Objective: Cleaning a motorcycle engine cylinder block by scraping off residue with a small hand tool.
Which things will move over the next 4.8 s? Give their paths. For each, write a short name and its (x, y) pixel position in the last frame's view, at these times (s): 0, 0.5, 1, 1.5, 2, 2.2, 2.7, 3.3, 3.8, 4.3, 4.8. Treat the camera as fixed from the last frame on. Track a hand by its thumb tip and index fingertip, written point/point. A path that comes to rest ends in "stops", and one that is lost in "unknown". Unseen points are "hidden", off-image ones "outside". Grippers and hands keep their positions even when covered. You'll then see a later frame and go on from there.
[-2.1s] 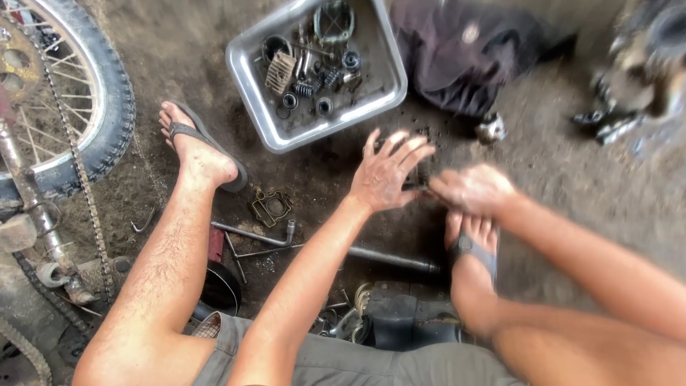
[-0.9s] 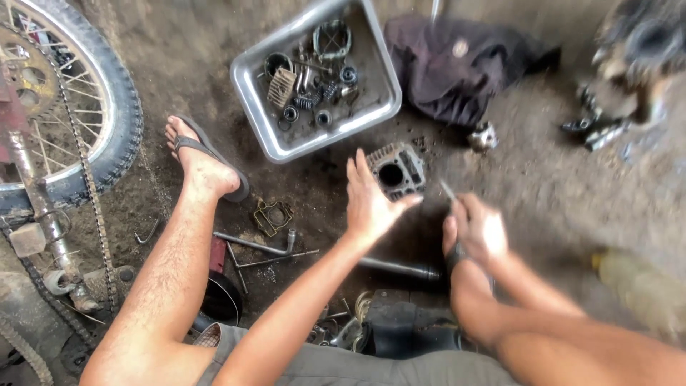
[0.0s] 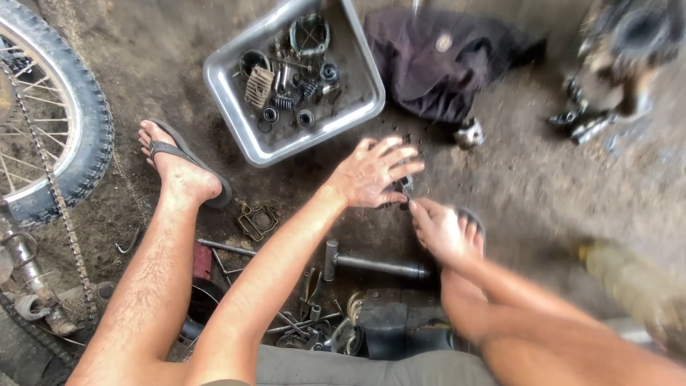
small metal scraper tool: (412, 200) (415, 189) (415, 184) (416, 189) (428, 182) (429, 177) (410, 203) (413, 201) (418, 190) (411, 199) (408, 206)
right hand: (412, 207)/(407, 214) (416, 202)/(420, 196) (414, 194)/(419, 193) (420, 194)/(426, 201) (432, 189)/(435, 193) (428, 190)/(435, 196) (417, 211)/(422, 214) (415, 211)/(426, 213) (420, 204)/(431, 204) (412, 205)/(426, 208) (415, 213)/(425, 212)

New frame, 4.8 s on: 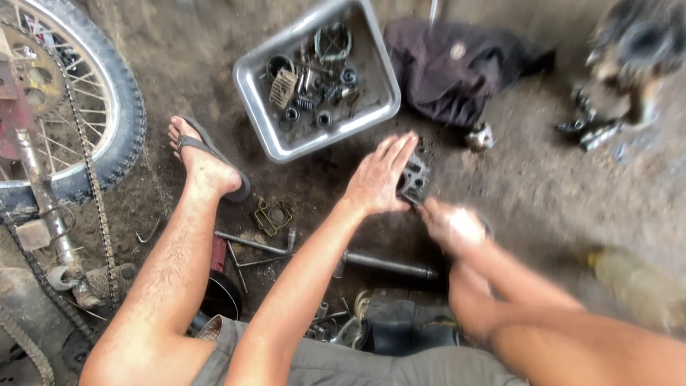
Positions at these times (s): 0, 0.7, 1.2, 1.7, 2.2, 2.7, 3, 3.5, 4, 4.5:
finned engine cylinder block: (405, 177) (391, 174) (394, 175) (402, 176) (403, 173) (402, 177) hidden hidden hidden (370, 186)
small metal scraper tool: (420, 205) (438, 180) (418, 201) (430, 187) (435, 178) (422, 192) (430, 199) (434, 182) (409, 177) (416, 201)
right hand: (427, 211)/(436, 211) (440, 192)/(445, 199) (422, 213)/(430, 218) (432, 195)/(443, 204) (437, 190)/(449, 196) (425, 203)/(438, 210) (433, 201)/(441, 215) (441, 195)/(435, 208) (411, 184)/(416, 206) (420, 212)/(421, 204)

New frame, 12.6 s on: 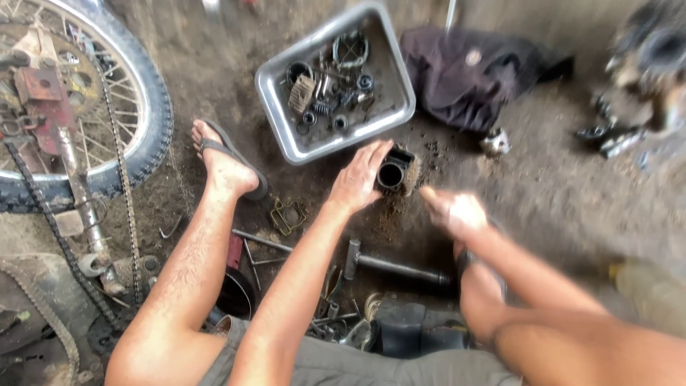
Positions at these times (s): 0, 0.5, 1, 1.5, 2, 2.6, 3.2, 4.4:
small metal scraper tool: (424, 191) (429, 193) (419, 188) (420, 200) (412, 215) (414, 213) (416, 211) (419, 210)
right hand: (431, 218)/(424, 195) (429, 206)/(437, 204) (424, 205)/(431, 203) (424, 218)/(423, 215) (419, 228)/(424, 225) (419, 215)/(429, 228) (426, 226)/(435, 224) (424, 219)/(424, 201)

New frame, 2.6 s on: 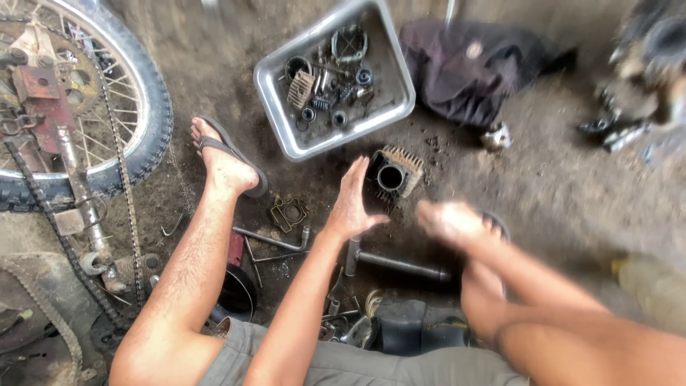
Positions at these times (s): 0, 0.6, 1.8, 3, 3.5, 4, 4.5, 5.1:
small metal scraper tool: (415, 210) (417, 208) (420, 207) (420, 198) (418, 199) (413, 185) (418, 201) (415, 184)
right hand: (420, 212)/(430, 225) (427, 223)/(436, 221) (425, 216)/(425, 198) (430, 210)/(432, 207) (426, 209)/(428, 209) (416, 196)/(421, 201) (418, 206)/(422, 209) (418, 201)/(420, 201)

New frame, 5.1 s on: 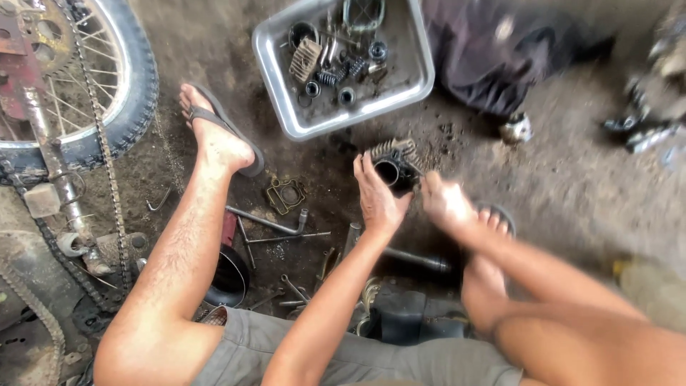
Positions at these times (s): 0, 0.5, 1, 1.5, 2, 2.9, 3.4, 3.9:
small metal scraper tool: (420, 172) (420, 168) (419, 174) (429, 196) (424, 199) (420, 189) (419, 177) (418, 172)
right hand: (422, 189)/(425, 189) (423, 183)/(430, 185) (423, 185)/(431, 188) (436, 208)/(435, 196) (426, 214)/(432, 197) (421, 201)/(427, 196) (430, 187)/(430, 184) (425, 179)/(423, 170)

